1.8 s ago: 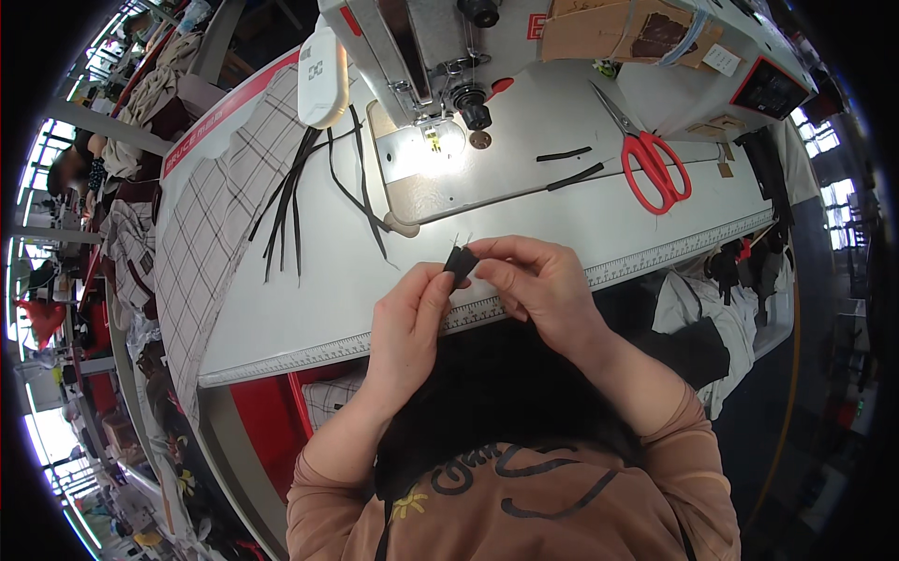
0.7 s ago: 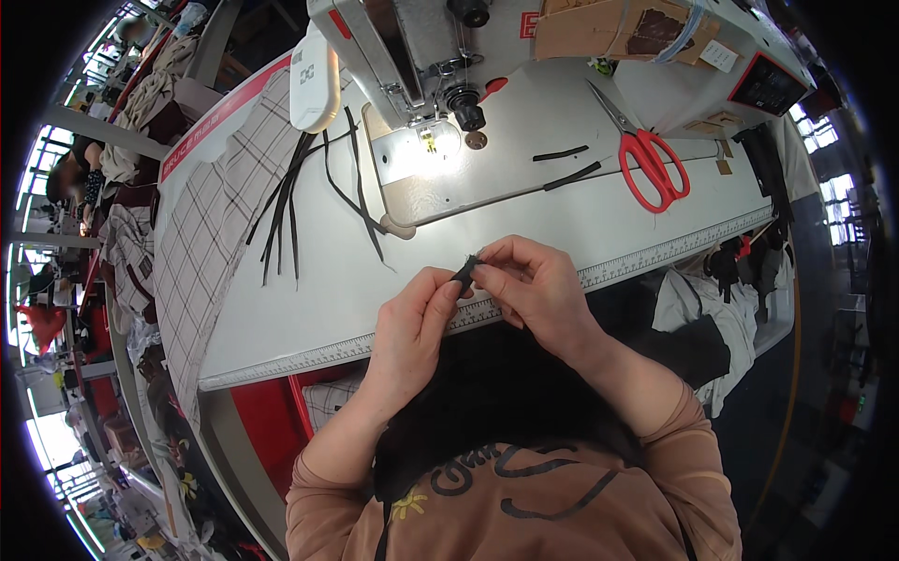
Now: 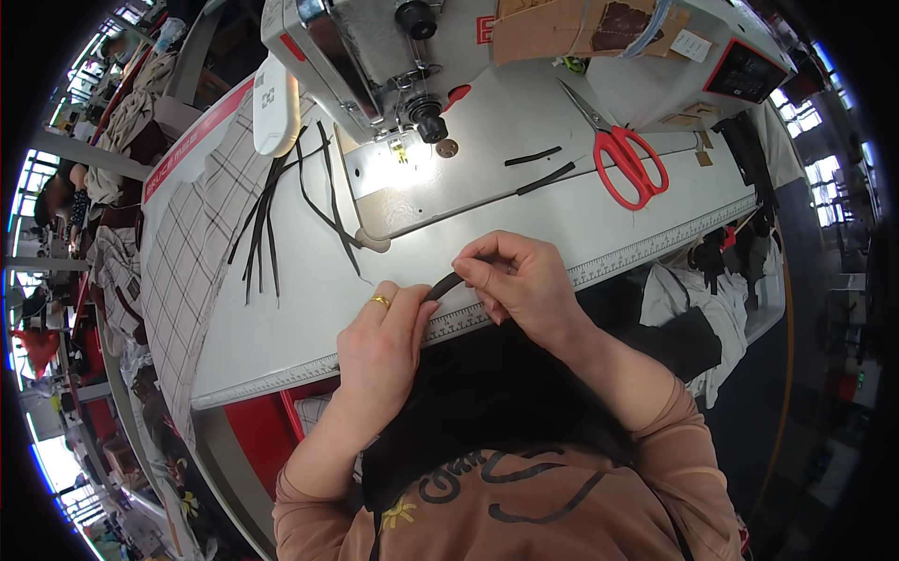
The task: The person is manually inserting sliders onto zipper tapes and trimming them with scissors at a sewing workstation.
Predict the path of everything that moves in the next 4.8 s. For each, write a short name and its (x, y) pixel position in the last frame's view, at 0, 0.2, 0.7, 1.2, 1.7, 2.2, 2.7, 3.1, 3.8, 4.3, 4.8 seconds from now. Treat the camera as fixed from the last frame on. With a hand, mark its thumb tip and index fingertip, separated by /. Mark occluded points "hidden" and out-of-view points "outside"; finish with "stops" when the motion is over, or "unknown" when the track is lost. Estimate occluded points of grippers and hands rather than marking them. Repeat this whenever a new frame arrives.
red-handled scissors: (614, 143) (614, 143) (614, 143) (614, 143) (614, 143) (614, 143) (614, 143) (614, 143) (614, 143) (629, 142) (516, 361)
bundle of black strips: (441, 288) (443, 271) (417, 239) (437, 250) (438, 257) (442, 260) (434, 268) (421, 283) (429, 280) stops
short black strip: (534, 157) (534, 157) (456, 255) (455, 258) (447, 273) stops
left hand: (428, 305)/(423, 293) (428, 292)/(424, 289) (405, 250)/(405, 260) (425, 256)/(422, 270) (433, 263)/(416, 277) (439, 270)/(420, 280) (435, 281)/(425, 256) (421, 298)/(409, 278) (420, 293)/(416, 289) (425, 290)/(422, 286) (420, 287)/(415, 281)
right hand: (461, 263)/(457, 270) (477, 241)/(472, 233) (474, 290)/(453, 252) (498, 305)/(470, 263) (485, 300)/(457, 249) (471, 291)/(458, 247) (466, 293)/(459, 248) (467, 293)/(460, 246) (595, 201)/(595, 157) (643, 176)/(640, 124) (515, 401)/(507, 362)

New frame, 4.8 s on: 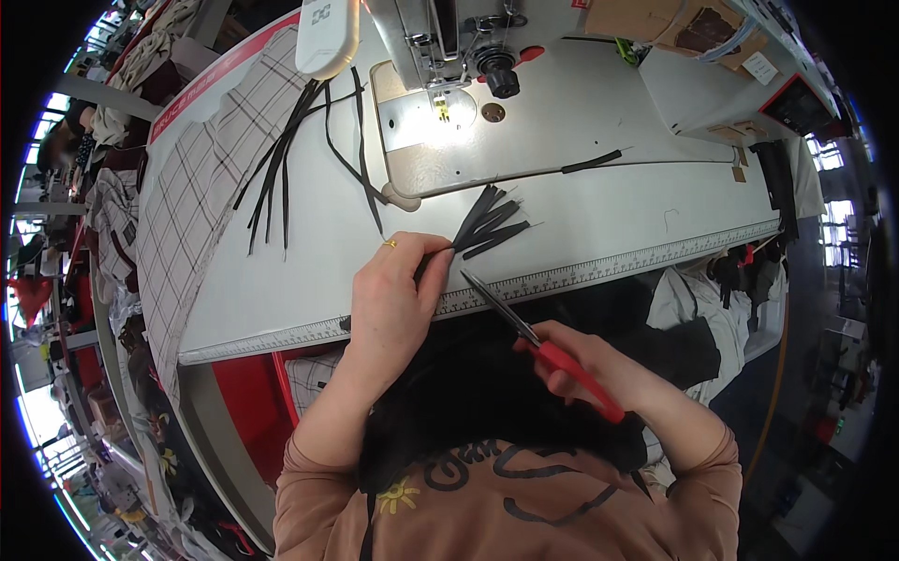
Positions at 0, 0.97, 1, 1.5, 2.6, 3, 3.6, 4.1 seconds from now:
red-handled scissors: (541, 346) (502, 311) (502, 311) (499, 301) (540, 245) (560, 236) (553, 210) (566, 195)
bundle of black strips: (458, 244) (436, 233) (436, 232) (436, 233) (465, 273) (491, 283) (468, 252) (463, 233)
left hand: (445, 255)/(440, 247) (436, 238)/(432, 241) (436, 237)/(432, 241) (434, 227)/(427, 236) (474, 235)/(501, 229) (496, 256)/(517, 227) (433, 270)/(445, 248) (444, 242)/(435, 243)
right hand: (534, 388)/(523, 345) (497, 350)/(474, 299) (495, 350)/(473, 298) (494, 323)/(477, 301) (495, 290)/(514, 220) (507, 268)/(522, 214) (522, 231)/(536, 183) (551, 217)/(562, 166)

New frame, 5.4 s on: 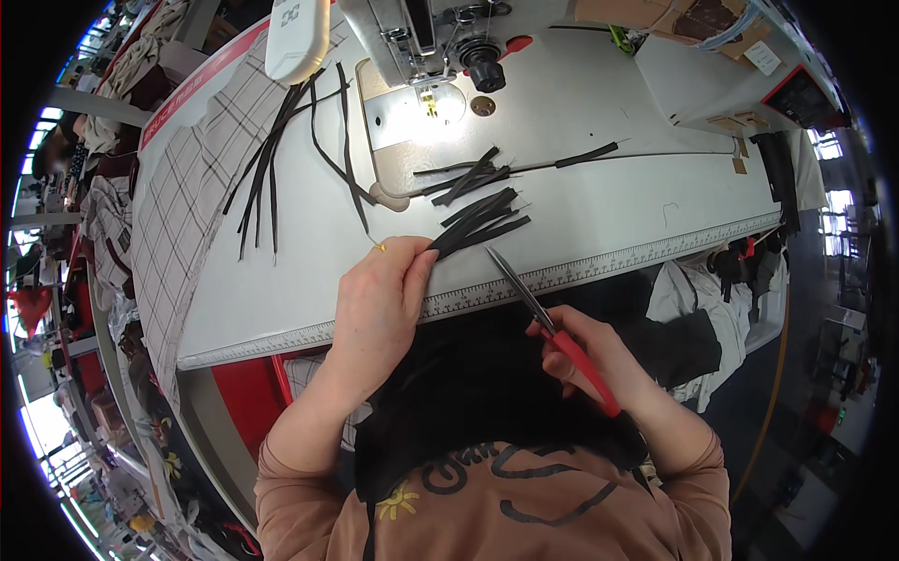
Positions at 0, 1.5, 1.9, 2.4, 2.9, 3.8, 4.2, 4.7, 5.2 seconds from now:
red-handled scissors: (555, 334) (556, 321) (541, 328) (525, 306) (510, 296) (637, 277) (645, 282) (645, 291) (600, 314)
pile of short black strips: (468, 178) (468, 178) (468, 178) (468, 178) (468, 178) (511, 181) (509, 187) (496, 188) (496, 186)
left hand: (429, 253)/(423, 251) (445, 242)/(438, 240) (444, 240)/(438, 239) (441, 240)/(441, 239) (430, 235)/(430, 234) (508, 207)/(514, 193) (494, 209)/(499, 176) (479, 245)/(475, 166) (482, 221)/(479, 168)
right hand: (535, 360)/(538, 335) (536, 339)/(535, 326) (523, 352)/(522, 330) (509, 337)/(497, 301) (493, 325)/(488, 297) (637, 287)/(602, 278) (643, 290)/(603, 278) (627, 301)/(611, 286) (586, 332)/(585, 303)

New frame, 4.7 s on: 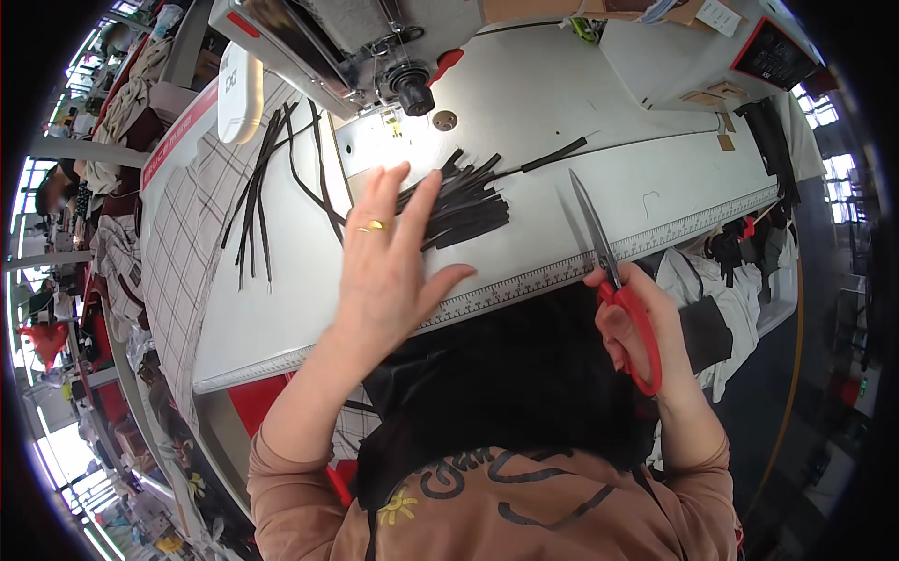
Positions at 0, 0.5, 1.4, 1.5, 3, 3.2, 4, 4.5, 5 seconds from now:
red-handled scissors: (618, 289) (579, 316) (570, 302) (571, 299) (608, 109) stops
bundle of long black strips: (254, 185) (254, 185) (254, 185) (254, 185) (304, 170) (288, 198) (303, 274) (329, 276) (299, 291)
pile of short black strips: (464, 201) (464, 198) (480, 143) (479, 142) (428, 150) stops
long black strip: (320, 174) (320, 174) (320, 174) (320, 174) hidden hidden (379, 194) (341, 258) hidden
left hand: (455, 257)/(438, 183) (458, 233)/(447, 183) (467, 174)/(458, 139) (464, 170)/(454, 137) (314, 171)/(297, 167) (290, 183)/(295, 184) (312, 256)/(332, 257) (337, 262)/(349, 259) (313, 275)/(321, 273)
right hand: (602, 301)/(595, 285) (571, 334)/(568, 305) (556, 322)/(561, 301) (557, 322)/(563, 303) (624, 120)/(625, 83) (615, 120)/(616, 86) (419, 262)/(399, 245) (384, 333)/(376, 324) (482, 152)/(488, 144)

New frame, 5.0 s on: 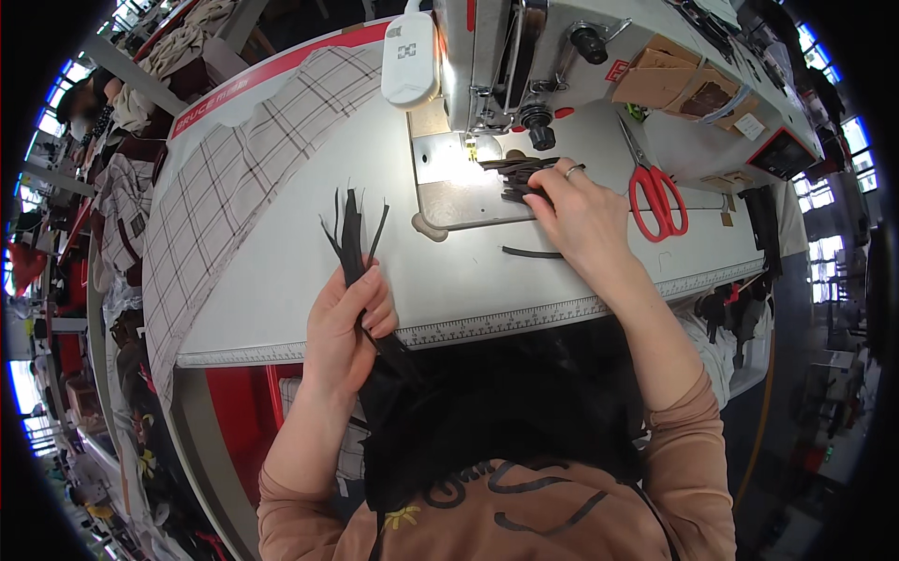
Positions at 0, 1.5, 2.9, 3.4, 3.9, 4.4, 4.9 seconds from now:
red-handled scissors: (648, 177) (648, 177) (624, 193) (648, 186) stops
bundle of long black strips: (355, 278) (458, 230) (453, 227) (460, 230) (430, 248) (405, 296) (400, 306)
short black strip: hidden (485, 226) (479, 222) (488, 231) (522, 212) (554, 194) (554, 194)
left hand: (368, 266)/(374, 267) (494, 211)/(479, 210) (472, 207)/(469, 204) (479, 215)/(473, 212) (426, 234)/(456, 246) (405, 301)/(432, 313) (399, 308)/(426, 318)
right hand: (538, 193)/(545, 187) (575, 195)/(569, 180) (629, 215)/(629, 176) (550, 208)/(552, 197) (513, 196)/(515, 183) (429, 260)/(422, 273) (424, 264)/(415, 274)

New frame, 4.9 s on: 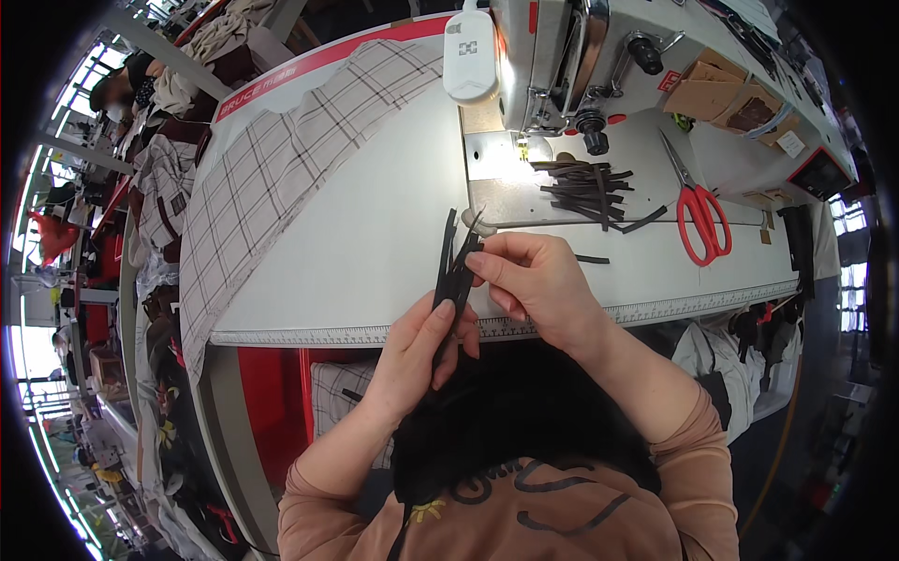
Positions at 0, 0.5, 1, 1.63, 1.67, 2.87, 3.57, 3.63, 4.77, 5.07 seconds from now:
bundle of long black strips: (448, 297) (448, 295) (435, 303) (431, 293) (431, 292) (428, 281) (413, 271) (415, 273) (441, 286) (441, 288)
left hand: (445, 300)/(470, 312) (444, 294)/(470, 300) (425, 284)/(453, 280) (406, 255)/(435, 247) (402, 252)/(429, 244) (432, 269)/(454, 282) (417, 263)/(439, 265) (421, 264)/(443, 264) (447, 284)/(465, 295) (449, 287)/(468, 297)
right hand: (473, 258)/(463, 267) (467, 265)/(463, 274) (460, 282)/(460, 291) (446, 262)/(446, 271) (447, 260)/(447, 269) (460, 202)/(451, 191) (451, 250)/(445, 242) (454, 255)/(449, 247) (466, 274)/(461, 277) (465, 270)/(457, 272)

